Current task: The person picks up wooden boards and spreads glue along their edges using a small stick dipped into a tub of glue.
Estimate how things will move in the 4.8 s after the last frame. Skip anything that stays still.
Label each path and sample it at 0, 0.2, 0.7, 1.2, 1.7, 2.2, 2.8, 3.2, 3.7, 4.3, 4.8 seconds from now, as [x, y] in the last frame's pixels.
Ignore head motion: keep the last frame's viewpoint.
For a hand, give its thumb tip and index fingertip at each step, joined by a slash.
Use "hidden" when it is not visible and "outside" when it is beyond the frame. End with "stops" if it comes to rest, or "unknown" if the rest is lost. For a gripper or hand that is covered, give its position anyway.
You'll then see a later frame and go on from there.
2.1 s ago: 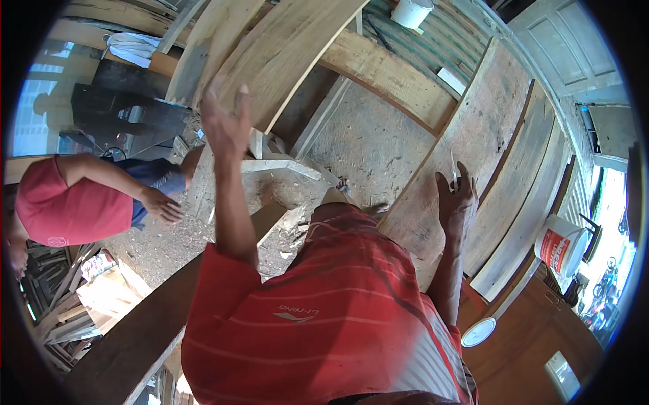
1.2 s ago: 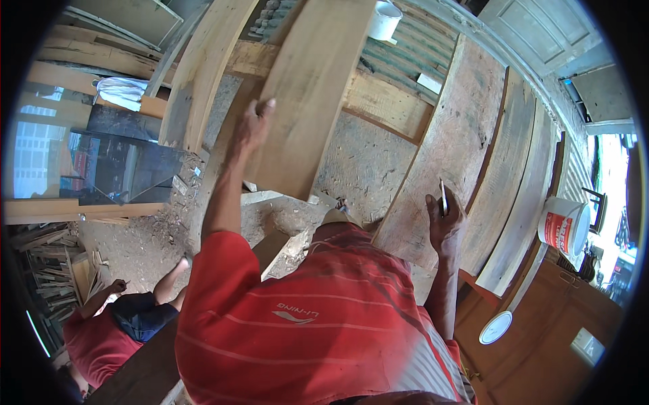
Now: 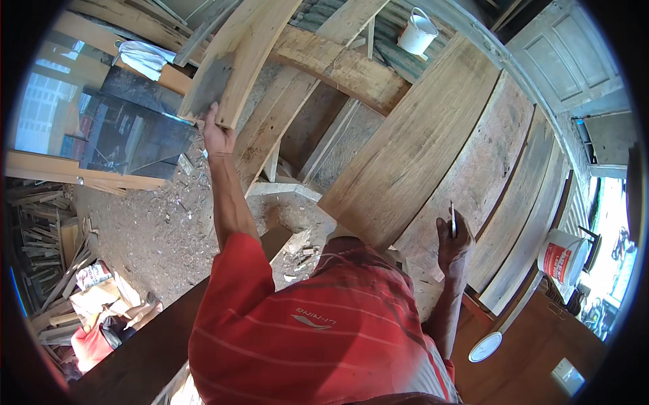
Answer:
pale board with grey stain: [239, 53] [264, 44] [433, 166] [549, 361] [576, 358] [575, 258] [538, 202] [530, 193] [529, 200] [582, 268] [596, 309]
small wooden glue stick: [453, 219] [454, 230] [491, 261] [532, 260] [546, 245] [581, 257] [579, 262] [578, 264] [577, 267] [552, 224] [543, 225]
left hand: [210, 105]/[217, 98] [247, 103]/[239, 95] [295, 239]/[293, 209] [428, 262]/[441, 250] [427, 288]/[429, 256] [438, 224]/[441, 202] [415, 221]/[407, 200] [404, 218]/[393, 191] [408, 214]/[401, 199] [449, 222]/[449, 209] [463, 227]/[463, 214]
right hand: [440, 220]/[452, 209] [443, 230]/[453, 220] [478, 267]/[476, 255] [524, 259]/[511, 246] [535, 241]/[525, 239] [570, 270]/[569, 257] [558, 254]/[556, 253] [558, 258]/[555, 260] [577, 274]/[572, 272] [550, 243]/[552, 227] [538, 247]/[544, 232]

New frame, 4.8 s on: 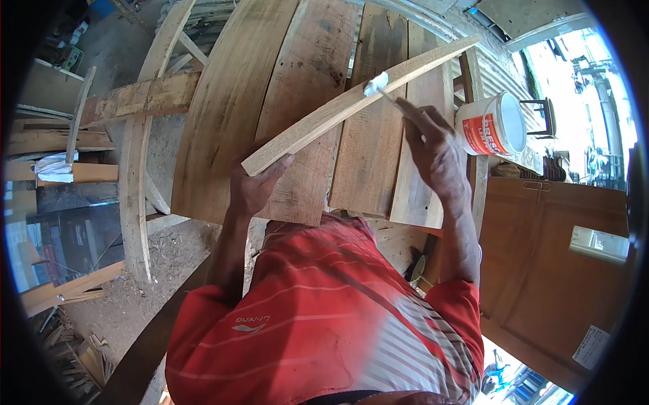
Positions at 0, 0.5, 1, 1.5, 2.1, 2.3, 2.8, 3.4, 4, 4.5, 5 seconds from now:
pale board with grey stain: [353, 100] [351, 103] [351, 105] [349, 106] [348, 105] [350, 107] [349, 106] [350, 101] [340, 107] stops
small wooden glue stick: [390, 98] [389, 96] [328, 145] [349, 121] [352, 114] [356, 117] [351, 145] [314, 140] [320, 149] [299, 150] [326, 133]
right hand: [405, 126]/[397, 104] [401, 129]/[394, 108] [354, 168]/[341, 146] [368, 154]/[360, 126] [372, 146]/[362, 125] [363, 155]/[351, 129] [340, 176]/[342, 161] [301, 157]/[307, 152] [336, 187]/[318, 159] [324, 189]/[300, 159] [340, 171]/[325, 143]

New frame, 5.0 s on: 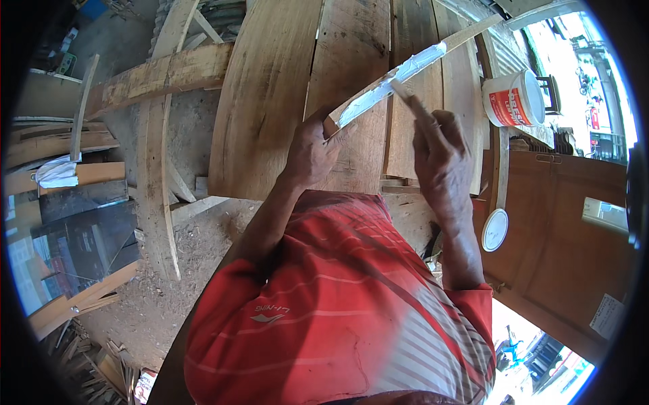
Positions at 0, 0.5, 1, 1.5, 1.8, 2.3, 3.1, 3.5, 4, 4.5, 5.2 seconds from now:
small wooden glue stick: [404, 95] [446, 68] [409, 90] [456, 55] [422, 80] [400, 92] [364, 128] [370, 107] [378, 105] [386, 93] [398, 88]
right hand: [416, 133]/[407, 104] [457, 98]/[454, 76] [418, 127]/[407, 103] [472, 78]/[468, 65] [444, 104]/[436, 86] [418, 126]/[407, 102] [389, 155]/[375, 129] [401, 137]/[383, 110] [408, 132]/[395, 108] [415, 122]/[407, 95] [424, 118]/[413, 93]

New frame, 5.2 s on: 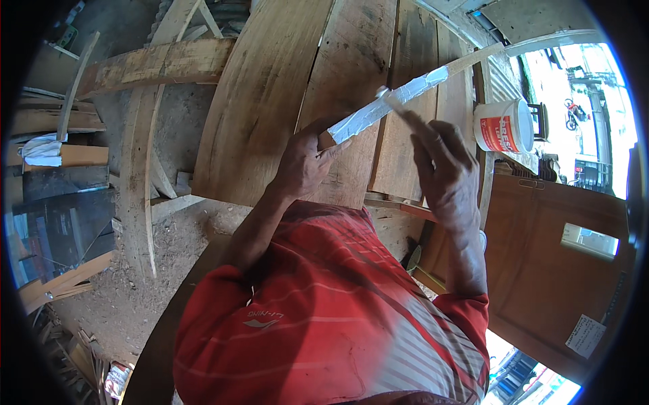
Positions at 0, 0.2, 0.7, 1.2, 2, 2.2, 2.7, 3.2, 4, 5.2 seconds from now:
pale board with grey stain: [406, 93] [403, 93] [405, 91] [404, 91] [406, 93] [407, 93] [407, 94] [406, 92] [406, 92] [392, 87]
small wooden glue stick: [396, 107] [414, 96] [433, 95] [430, 91] [426, 89] [390, 117] [364, 136] [408, 119] [464, 76] [501, 90]
left hand: [346, 143]/[346, 120] [346, 142]/[346, 120] [345, 143]/[345, 122] [342, 142]/[341, 122] [345, 142]/[347, 122] [346, 142]/[347, 120] [347, 142]/[346, 121] [347, 144]/[345, 121] [343, 144]/[340, 127] [324, 149]/[317, 139]
right hand: [419, 139]/[412, 114] [426, 132]/[422, 107] [444, 124]/[441, 103] [450, 115]/[446, 98] [437, 121]/[433, 100] [416, 144]/[410, 120] [392, 160]/[384, 137] [420, 148]/[417, 123] [472, 103]/[468, 86] [507, 125]/[507, 108]

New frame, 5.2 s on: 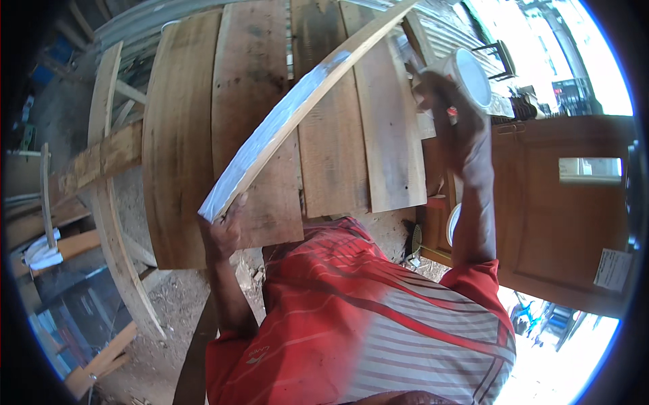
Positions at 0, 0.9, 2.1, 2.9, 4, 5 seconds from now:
small wooden glue stick: [411, 59] hidden [395, 28] [368, 58] [407, 29] [383, 38]
left hand: [243, 197]/[238, 188] [227, 204]/[211, 194] [235, 199]/[224, 191] [239, 197]/[232, 189] [240, 194]/[232, 185] [242, 194]/[233, 184]
right hand: [433, 100]/[427, 78] [453, 89]/[451, 88] [418, 44]/[408, 31] [395, 72]/[385, 58] [414, 42]/[404, 41] [399, 55]/[391, 43]

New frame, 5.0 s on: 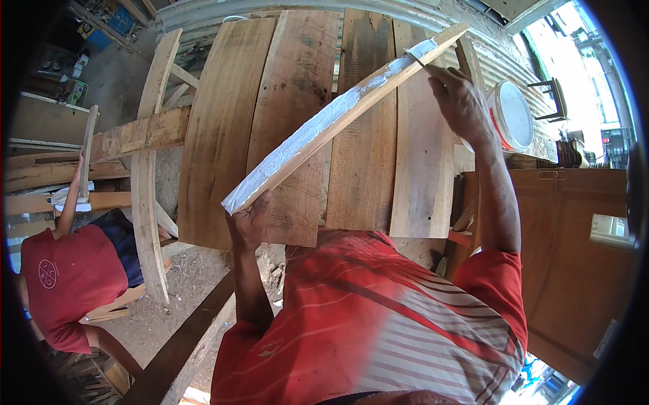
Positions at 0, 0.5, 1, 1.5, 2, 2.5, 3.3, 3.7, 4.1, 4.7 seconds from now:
small wooden glue stick: [418, 62] [414, 66] [375, 97] [369, 97] [384, 90] [368, 105] [416, 65] [419, 56] [422, 51] [357, 99]
right hand: [432, 80]/[426, 67] [432, 83]/[427, 75] [399, 116]/[392, 100] [395, 112]/[390, 99] [402, 113]/[398, 97] [401, 108]/[391, 94] [433, 80]/[429, 68] [434, 72]/[429, 63] [429, 73]/[424, 61] [382, 124]/[375, 104]

